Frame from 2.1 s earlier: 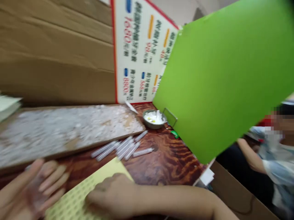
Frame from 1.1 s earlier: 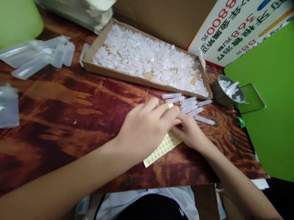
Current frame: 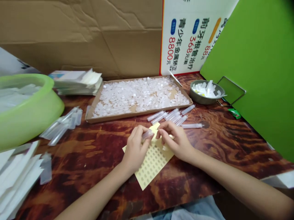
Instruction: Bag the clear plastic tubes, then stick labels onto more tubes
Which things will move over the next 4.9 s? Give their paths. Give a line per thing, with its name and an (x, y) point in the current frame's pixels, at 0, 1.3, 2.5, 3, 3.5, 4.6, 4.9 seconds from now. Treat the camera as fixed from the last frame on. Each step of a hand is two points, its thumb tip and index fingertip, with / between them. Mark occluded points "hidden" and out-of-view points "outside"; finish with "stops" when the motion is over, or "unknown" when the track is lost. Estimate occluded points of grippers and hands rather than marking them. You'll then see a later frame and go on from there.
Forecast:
green snack wrapper: (235, 114) (235, 114) (226, 106) (208, 95) (206, 99) (199, 105) (193, 107)
clear plastic tube: (147, 134) (149, 136) (181, 110) hidden hidden hidden hidden
left hand: (150, 134)/(149, 135) (149, 138)/(150, 138) (170, 120)/(184, 118) (205, 102)/(196, 100) (209, 103)/(200, 107) (205, 105)/(199, 112) (196, 112)/(190, 115)
right hand: (160, 132)/(158, 133) (157, 140)/(150, 135) (223, 109)/(219, 104) (210, 93)/(204, 89) (213, 95)/(203, 89) (205, 97)/(201, 104) (196, 103)/(197, 108)

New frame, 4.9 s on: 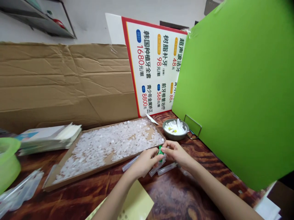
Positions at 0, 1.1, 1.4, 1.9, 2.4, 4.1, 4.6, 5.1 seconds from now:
green snack wrapper: (161, 151) (169, 162) (174, 142) (167, 137) (160, 144) (173, 151) hidden hidden
left hand: (164, 155)/(162, 158) (164, 156)/(163, 163) (167, 160)/(168, 168) (161, 148)/(156, 146) (161, 147)/(162, 145) (175, 155)/(177, 153) unknown
right hand: (161, 147)/(165, 150) (160, 151)/(165, 156) (173, 134)/(174, 139) (170, 138)/(170, 137) (165, 145)/(164, 143) (181, 153)/(181, 153) (199, 164)/(183, 159) (173, 143)/(174, 152)

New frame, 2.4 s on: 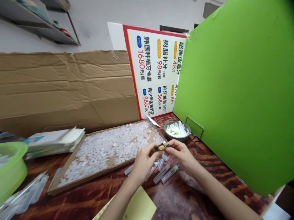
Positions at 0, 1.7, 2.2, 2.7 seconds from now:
green snack wrapper: (161, 147) (174, 155) hidden hidden
left hand: (163, 150)/(164, 148) (177, 159)/(179, 157) unknown
right hand: (166, 148)/(165, 146) (182, 157)/(182, 156) (201, 168)/(185, 163) (174, 146)/(175, 155)

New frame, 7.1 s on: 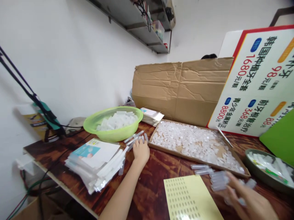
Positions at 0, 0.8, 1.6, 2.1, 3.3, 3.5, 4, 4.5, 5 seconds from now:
yellow label sheet: (191, 200) (184, 187) (183, 189) (184, 191) (192, 188) stops
clear plastic tube: (142, 139) (184, 167) (182, 163) (190, 172) (193, 179) (197, 178) (191, 179) (191, 177) hidden
left hand: (147, 146)/(146, 143) (187, 169)/(186, 163) (187, 167)/(185, 157) (191, 178)/(192, 167) (194, 185)/(198, 175) (194, 185)/(198, 175) (193, 181)/(197, 174) (197, 187)/(199, 179) (148, 145)/(148, 142)
right hand: (220, 195)/(214, 178) (192, 188)/(187, 186) (193, 187)/(187, 185) (191, 181)/(190, 184) (202, 179)/(199, 179) (203, 176)/(201, 176) (200, 183)/(195, 181) (198, 184)/(195, 179) (205, 180)/(201, 176)

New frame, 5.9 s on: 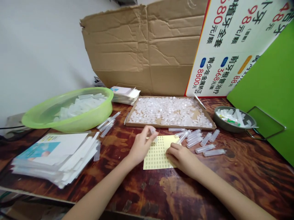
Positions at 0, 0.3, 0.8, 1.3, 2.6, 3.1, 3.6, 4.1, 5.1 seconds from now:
yellow label sheet: (162, 152) (163, 153) (167, 157) (167, 157) (167, 157) (167, 157) (167, 154) stops
clear plastic tube: (153, 131) (164, 139) (168, 143) (167, 144) (164, 138) stops
clear plastic tube: (126, 119) (126, 119) (126, 119) (126, 119) (126, 119) (123, 116) (162, 138) (171, 149) (169, 151)
left hand: (156, 133)/(155, 133) (164, 143)/(166, 138) (168, 148)/(171, 141) (167, 145)/(171, 141) (127, 125)/(126, 118) (125, 121)/(123, 115) (167, 144)/(165, 140) (171, 155)/(173, 148) (172, 157)/(172, 151)
right hand: (168, 154)/(168, 158) (173, 148)/(172, 151) (175, 146)/(172, 148) (173, 147)/(171, 147) (176, 159)/(175, 160) (177, 159)/(178, 163) (176, 155)/(177, 159) (183, 148)/(181, 149) (177, 152)/(174, 150)

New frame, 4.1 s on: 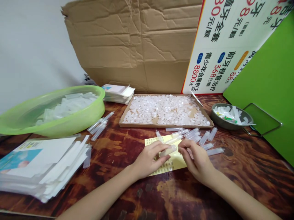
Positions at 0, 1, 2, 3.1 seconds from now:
clear plastic tube: (168, 150) (167, 152) (173, 141) (173, 141)
clear plastic tube: (87, 157) (87, 157) hidden (110, 154)
left hand: (169, 157)/(171, 150) (170, 159)/(170, 153) (113, 134)/(109, 133) (102, 151)/(112, 145)
right hand: (181, 150)/(179, 151) (175, 154)/(172, 153) (174, 156)/(174, 160) (175, 161)/(171, 163)

